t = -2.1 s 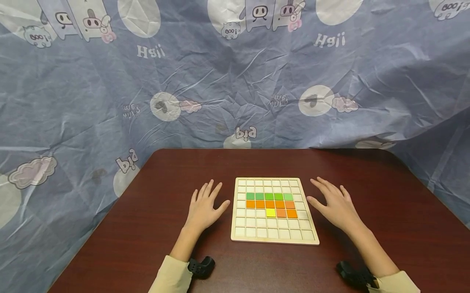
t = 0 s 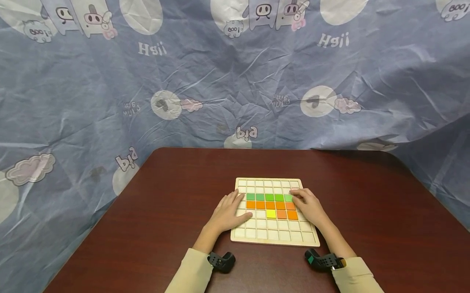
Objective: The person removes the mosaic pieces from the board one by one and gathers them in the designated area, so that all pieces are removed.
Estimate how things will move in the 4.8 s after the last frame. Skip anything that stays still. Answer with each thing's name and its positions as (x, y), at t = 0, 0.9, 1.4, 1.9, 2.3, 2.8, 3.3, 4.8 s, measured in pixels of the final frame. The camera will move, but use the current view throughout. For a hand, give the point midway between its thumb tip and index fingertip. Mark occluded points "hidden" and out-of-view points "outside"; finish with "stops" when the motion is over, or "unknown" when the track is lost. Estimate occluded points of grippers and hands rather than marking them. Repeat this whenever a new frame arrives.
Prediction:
light green square tile: (288, 198) (288, 198) (289, 198) (290, 198) (292, 196) (313, 192) (315, 196) (317, 199)
right hand: (296, 195) (296, 196) (296, 196) (295, 197) (297, 195) (317, 187) (319, 192) (323, 192)

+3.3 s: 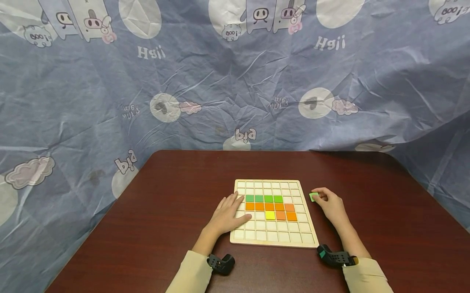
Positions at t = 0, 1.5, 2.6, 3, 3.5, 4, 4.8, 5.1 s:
bright green square tile: (278, 199) (278, 199) (278, 199) (278, 199) (278, 199) (279, 198) (281, 199) (287, 194)
right hand: (318, 193) (322, 193) (287, 194) (286, 197) (286, 198) (286, 198) (287, 198) (295, 192)

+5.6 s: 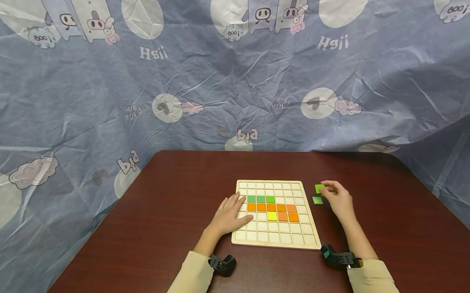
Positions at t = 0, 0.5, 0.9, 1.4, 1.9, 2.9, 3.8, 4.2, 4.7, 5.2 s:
bright green square tile: (320, 189) (332, 195) (329, 197) stops
right hand: (327, 185) (339, 190) (336, 192) (336, 196) (336, 198) (335, 189) (317, 188) (311, 189) (301, 192) (293, 197)

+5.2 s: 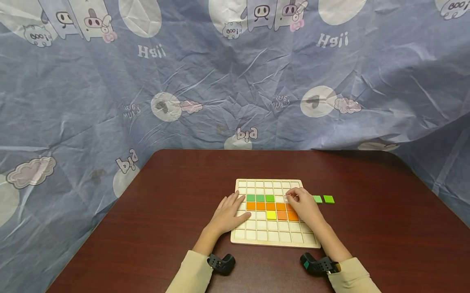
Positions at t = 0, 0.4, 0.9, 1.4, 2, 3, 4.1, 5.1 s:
bright green square tile: (269, 199) (269, 199) (269, 199) (269, 199) (270, 198) (271, 198) (287, 185) (331, 190)
right hand: (292, 196) (291, 197) (283, 197) (276, 197) (276, 196) (276, 198) (292, 181) (338, 186)

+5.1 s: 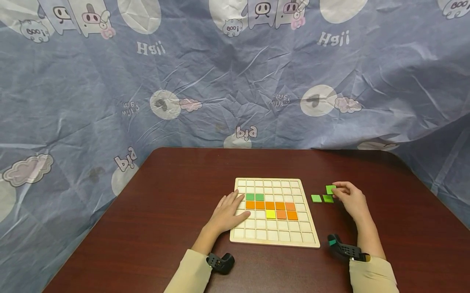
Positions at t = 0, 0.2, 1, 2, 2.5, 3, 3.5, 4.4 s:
bright green square tile: (331, 190) (336, 192) (340, 198) stops
right hand: (338, 185) (344, 187) (345, 194) (347, 190) (332, 180) (310, 179) (290, 185) (264, 197)

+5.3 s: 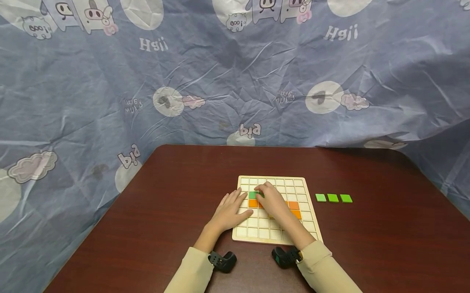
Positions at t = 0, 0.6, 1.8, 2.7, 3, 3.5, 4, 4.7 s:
teal green square tile: (253, 195) (253, 195) (269, 193) (343, 187) (360, 192) (361, 196) stops
right hand: (260, 193) (259, 194) (273, 191) (347, 184) (363, 188) (365, 193) stops

